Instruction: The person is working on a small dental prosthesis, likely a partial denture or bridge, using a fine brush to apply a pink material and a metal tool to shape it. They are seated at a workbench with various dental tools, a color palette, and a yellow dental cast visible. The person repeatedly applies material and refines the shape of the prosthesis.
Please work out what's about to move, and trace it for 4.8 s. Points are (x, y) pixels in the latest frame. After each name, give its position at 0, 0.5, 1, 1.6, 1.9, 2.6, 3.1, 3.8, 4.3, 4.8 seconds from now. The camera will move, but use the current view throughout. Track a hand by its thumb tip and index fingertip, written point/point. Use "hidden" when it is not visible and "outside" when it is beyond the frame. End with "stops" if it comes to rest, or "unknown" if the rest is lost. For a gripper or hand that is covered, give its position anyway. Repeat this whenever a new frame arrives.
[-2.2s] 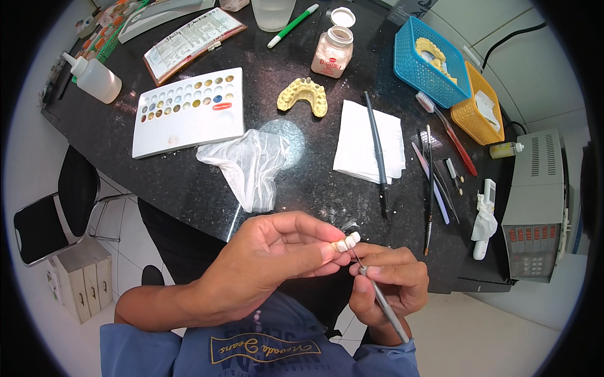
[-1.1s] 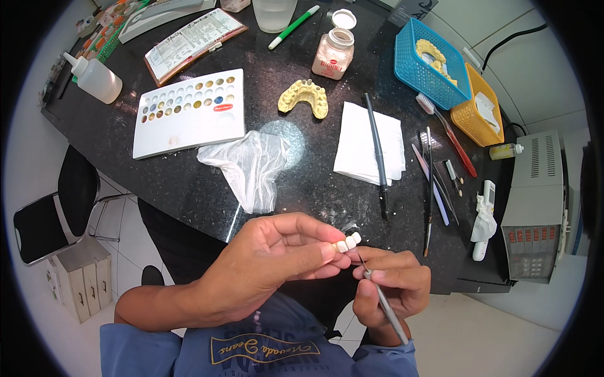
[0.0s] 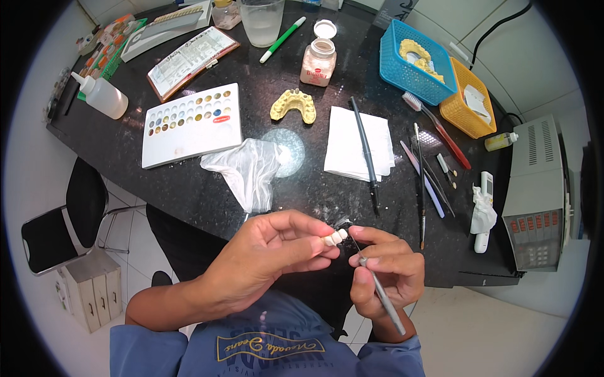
small white dental bridge: (335, 238) (336, 238) (335, 239) (335, 238) (335, 237) (335, 240) (332, 237) (329, 232) (323, 211) (374, 150)
metal carving tool with thin blade: (380, 293) (378, 292) (377, 291) (376, 290) (377, 291) (378, 292) (377, 291) (384, 294) (489, 193) (387, 157)
right hand: (355, 262)/(372, 255) (352, 262)/(369, 257) (350, 260)/(367, 256) (350, 260)/(366, 258) (349, 261)/(366, 258) (349, 263)/(370, 258) (348, 262)/(367, 256) (358, 266)/(377, 258) (460, 193)/(460, 178) (394, 193)/(404, 181)

